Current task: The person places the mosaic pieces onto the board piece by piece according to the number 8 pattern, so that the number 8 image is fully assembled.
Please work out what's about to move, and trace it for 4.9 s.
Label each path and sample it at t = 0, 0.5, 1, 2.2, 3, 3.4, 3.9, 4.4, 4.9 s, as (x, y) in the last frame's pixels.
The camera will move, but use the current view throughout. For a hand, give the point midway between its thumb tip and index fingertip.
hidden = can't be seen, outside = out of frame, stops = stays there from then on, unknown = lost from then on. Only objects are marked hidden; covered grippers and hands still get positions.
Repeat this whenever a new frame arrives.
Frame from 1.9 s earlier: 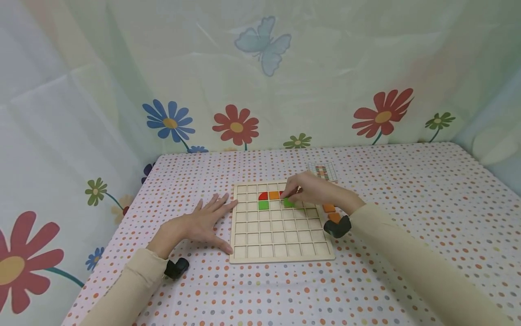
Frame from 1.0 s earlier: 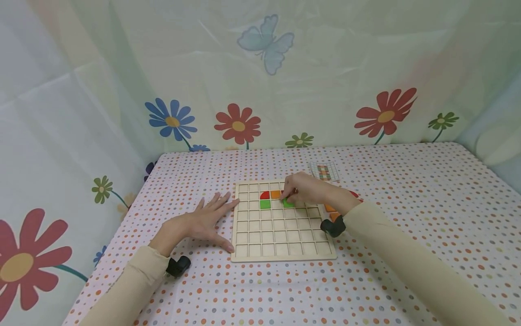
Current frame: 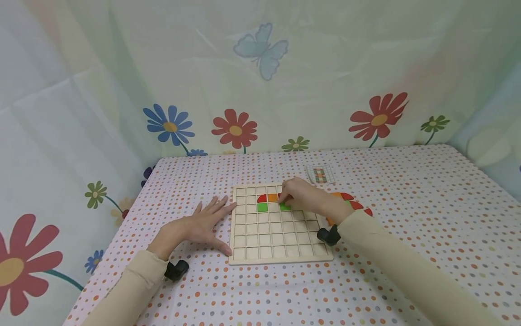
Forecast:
red quarter-circle tile: hidden hidden (360, 217) (361, 216) (335, 211) (282, 210) (264, 216) stops
right hand: (293, 204) (317, 209) (364, 220) (372, 221) (343, 214) (291, 208) (272, 214) stops

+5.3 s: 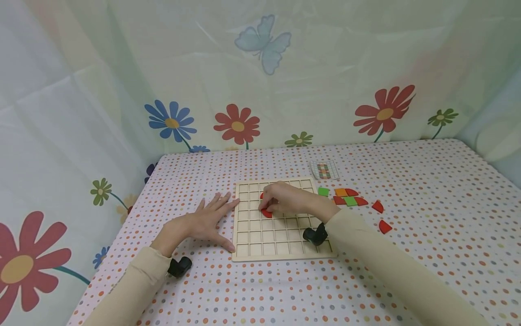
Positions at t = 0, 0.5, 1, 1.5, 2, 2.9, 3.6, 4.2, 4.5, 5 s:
orange square tile: (337, 217) (337, 217) (337, 217) (337, 217) (335, 215) (337, 217) (332, 214) (280, 211) stops
right hand: (275, 211) (282, 213) (325, 215) (349, 219) (345, 219) (347, 221) (339, 216) (289, 210) stops

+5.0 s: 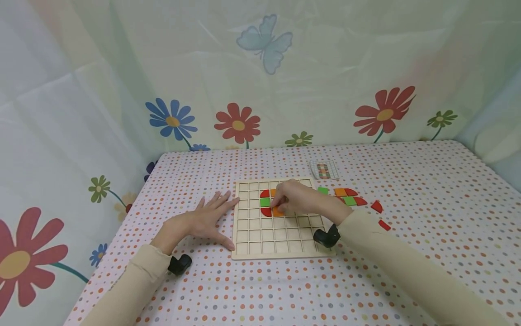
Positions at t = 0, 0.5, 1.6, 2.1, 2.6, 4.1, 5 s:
red quarter-circle tile: (384, 225) (384, 225) (384, 225) (384, 224) (383, 223) (293, 208) (290, 211)
right hand: (286, 210) (285, 209) (341, 217) (386, 224) (391, 225) (303, 206) (300, 208)

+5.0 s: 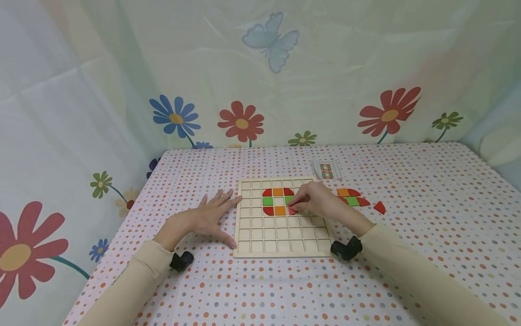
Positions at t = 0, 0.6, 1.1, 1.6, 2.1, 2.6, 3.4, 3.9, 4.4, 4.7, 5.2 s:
orange square tile: hidden hidden hidden (332, 206) (334, 208) (335, 208) (292, 212) (281, 221) stops
right hand: (303, 208) (301, 209) (311, 204) (339, 208) (342, 209) (342, 209) (301, 210) (289, 219) stops

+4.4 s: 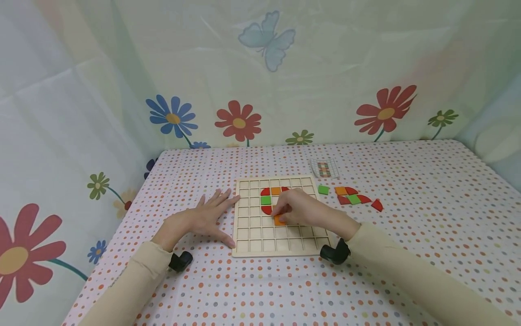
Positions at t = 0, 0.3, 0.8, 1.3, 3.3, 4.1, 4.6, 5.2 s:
red quarter-circle tile: (377, 205) (377, 205) (377, 205) (377, 205) hidden (383, 203) (376, 203) (303, 215)

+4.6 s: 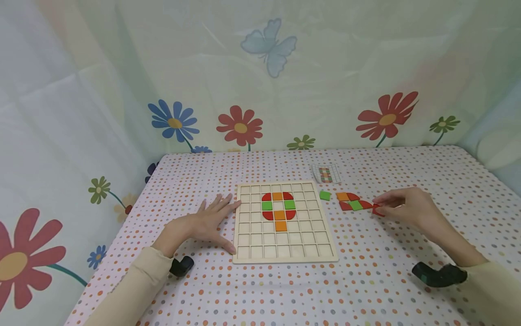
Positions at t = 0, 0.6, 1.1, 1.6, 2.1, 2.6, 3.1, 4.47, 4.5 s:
red quarter-circle tile: (378, 209) (304, 221) (293, 226) stops
red quarter-circle tile: (344, 206) (344, 206) (344, 206) (344, 206) (344, 206) (344, 206) (344, 206) (277, 221) (275, 221)
right hand: (387, 207) (313, 219) (302, 224) (301, 225) (303, 225) (347, 210) (351, 210) (287, 221) (285, 221)

